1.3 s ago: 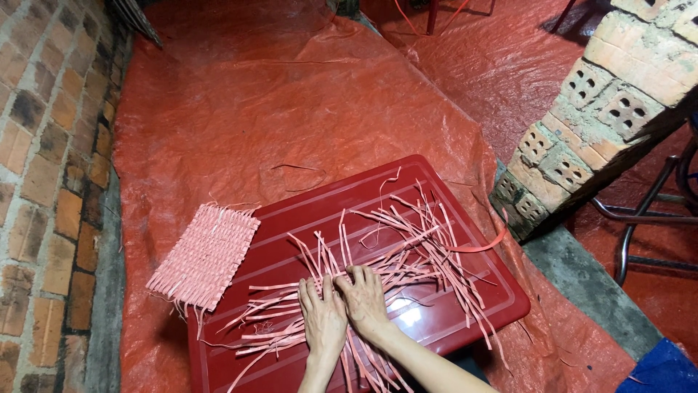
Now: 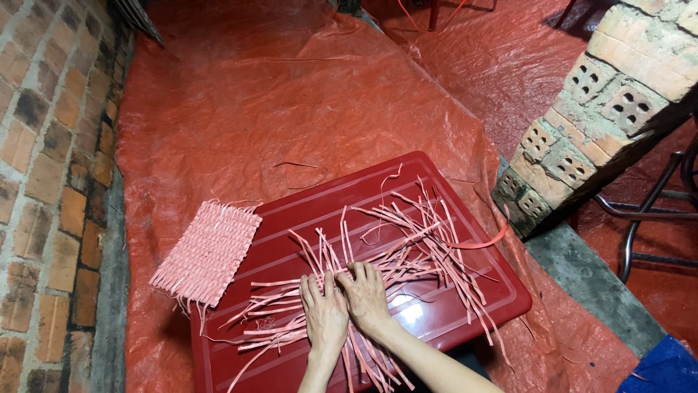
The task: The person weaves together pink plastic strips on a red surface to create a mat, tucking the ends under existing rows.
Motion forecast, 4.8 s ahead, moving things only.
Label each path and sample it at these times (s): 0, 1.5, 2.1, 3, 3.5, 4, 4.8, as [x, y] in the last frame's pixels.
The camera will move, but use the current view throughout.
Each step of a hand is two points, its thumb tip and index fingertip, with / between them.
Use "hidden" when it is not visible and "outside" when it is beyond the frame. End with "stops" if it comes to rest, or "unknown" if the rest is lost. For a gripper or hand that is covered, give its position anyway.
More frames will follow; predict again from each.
left hand: [336, 291]/[327, 271] [336, 291]/[327, 272] [335, 291]/[327, 273] [334, 291]/[326, 272] [334, 289]/[328, 268] [334, 290]/[328, 269] [322, 294]/[323, 271]
right hand: [342, 289]/[339, 275] [342, 287]/[339, 275] [343, 286]/[334, 271] [342, 287]/[336, 274] [342, 291]/[335, 269] [341, 286]/[336, 271] [384, 274]/[357, 254]

